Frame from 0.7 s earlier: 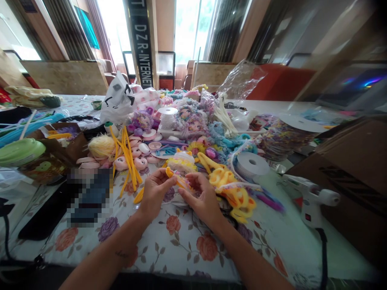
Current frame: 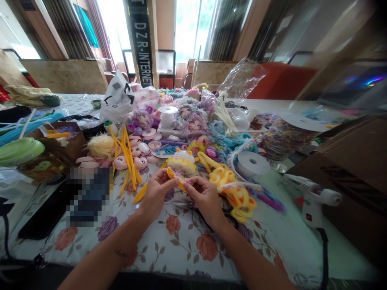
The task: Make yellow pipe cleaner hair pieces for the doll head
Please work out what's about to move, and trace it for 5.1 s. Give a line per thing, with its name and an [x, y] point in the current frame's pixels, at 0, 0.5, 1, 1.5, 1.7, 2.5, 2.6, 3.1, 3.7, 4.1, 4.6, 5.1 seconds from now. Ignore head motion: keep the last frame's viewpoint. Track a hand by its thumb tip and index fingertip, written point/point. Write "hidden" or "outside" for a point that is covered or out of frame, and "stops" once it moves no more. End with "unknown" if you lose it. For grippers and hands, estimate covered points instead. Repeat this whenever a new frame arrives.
folded yellow pipe cleaner: [177, 179] [174, 176] [175, 176] [178, 171] [179, 172] [177, 170] [178, 169] [182, 173] stops
white hot glue gun: [313, 198] [313, 198] [313, 198] [313, 198] [313, 198] [226, 209] [211, 206] [206, 210] stops
left hand: [180, 178]/[176, 175] [179, 178]/[175, 177] [166, 167]/[167, 166] [168, 168]/[166, 166] [169, 169]/[166, 168] [168, 169]/[164, 169] [169, 169]/[165, 170] [172, 173]/[170, 172] stops
right hand: [184, 182]/[186, 187] [183, 183]/[185, 184] [194, 177]/[196, 180] unknown

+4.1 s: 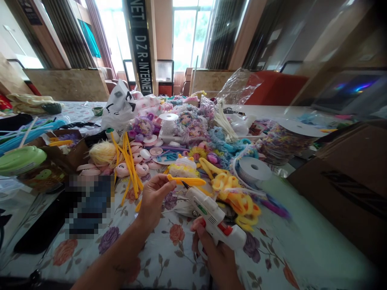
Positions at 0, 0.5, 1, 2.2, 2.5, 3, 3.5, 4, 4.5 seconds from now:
white hot glue gun: [212, 218] [214, 218] [212, 219] [216, 219] [222, 218] stops
right hand: [198, 221]/[195, 231] [199, 222]/[198, 233] [197, 221]/[197, 233] [200, 222]/[199, 234] stops

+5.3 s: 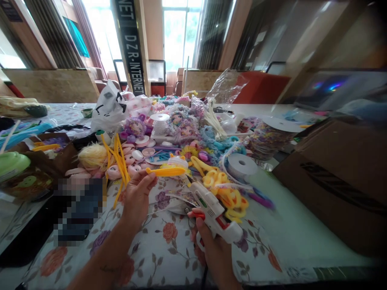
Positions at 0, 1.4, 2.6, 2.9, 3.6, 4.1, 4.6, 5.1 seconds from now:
folded yellow pipe cleaner: [167, 172] [153, 165] [174, 190] [173, 189] [173, 187] stops
white hot glue gun: [213, 213] [292, 194] stops
left hand: [154, 173]/[150, 172] [143, 170]/[139, 168] [172, 184]/[169, 185] [173, 184]/[170, 186] [174, 185]/[172, 187] [176, 187]/[173, 186] [177, 187]/[174, 187] [171, 182]/[169, 182]
right hand: [200, 214]/[194, 213] [173, 192]/[171, 194] [181, 184]/[185, 191] [180, 185]/[182, 191] [179, 186]/[180, 191] [179, 186]/[181, 192] [179, 187]/[180, 192] [182, 189]/[181, 182]

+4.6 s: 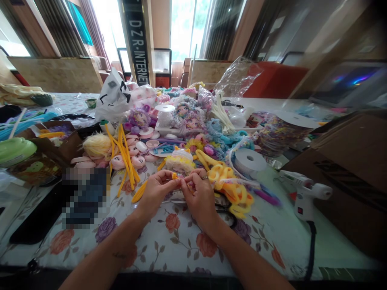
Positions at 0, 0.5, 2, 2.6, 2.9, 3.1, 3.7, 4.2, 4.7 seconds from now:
left hand: [182, 179]/[178, 178] [176, 174]/[174, 173] [179, 178]/[173, 177] [177, 177]/[171, 175] [179, 180]/[174, 176] stops
right hand: [184, 179]/[185, 184] [187, 181]/[186, 174] [185, 181]/[186, 176] [183, 182]/[184, 178] [180, 182]/[181, 182] [180, 180]/[181, 185] stops

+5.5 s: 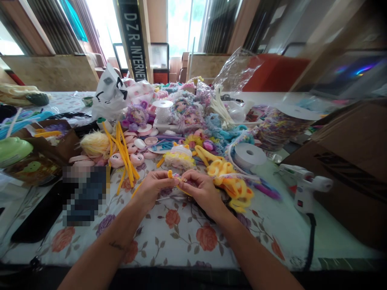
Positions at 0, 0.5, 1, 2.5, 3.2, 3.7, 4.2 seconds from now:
white hot glue gun: [305, 184] [305, 184] [305, 184] [305, 184] [305, 184] [268, 195] [229, 206]
pastel multicolored trim strand: [229, 176] [231, 175] [231, 175] [229, 176] [221, 177] stops
left hand: [179, 180]/[178, 180] [180, 176]/[180, 178] [179, 178]/[178, 179] [181, 179]/[178, 178] [178, 178]/[180, 179] [179, 180]/[181, 181] [174, 175]/[172, 170]
right hand: [179, 181]/[182, 185] [181, 179]/[185, 185] [181, 181]/[183, 187] [187, 182]/[183, 181] [258, 181]/[262, 177] unknown

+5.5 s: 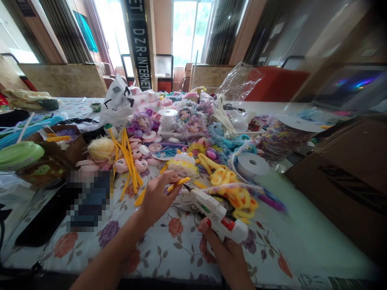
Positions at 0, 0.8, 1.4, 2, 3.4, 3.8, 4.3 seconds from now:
folded yellow pipe cleaner: [180, 183] [179, 182] [180, 182] [180, 182] [172, 180] [175, 180] [177, 185]
white hot glue gun: [216, 215] [216, 216] [215, 217] [216, 217] [325, 221] [311, 192] [323, 201]
pastel multicolored trim strand: [223, 187] [223, 187] [222, 187] [223, 186] [218, 189] [223, 189] [242, 185]
left hand: [179, 183]/[178, 177] [177, 182]/[176, 177] [178, 182]/[177, 177] [178, 183]/[177, 177] [175, 175]/[162, 166] [178, 177]/[166, 169] [180, 180]/[169, 171]
right hand: [201, 219]/[201, 231] [203, 220]/[202, 232] [202, 222]/[202, 234] [202, 221]/[202, 233] [295, 218]/[290, 220] [296, 196]/[308, 211] [207, 192]/[206, 183]

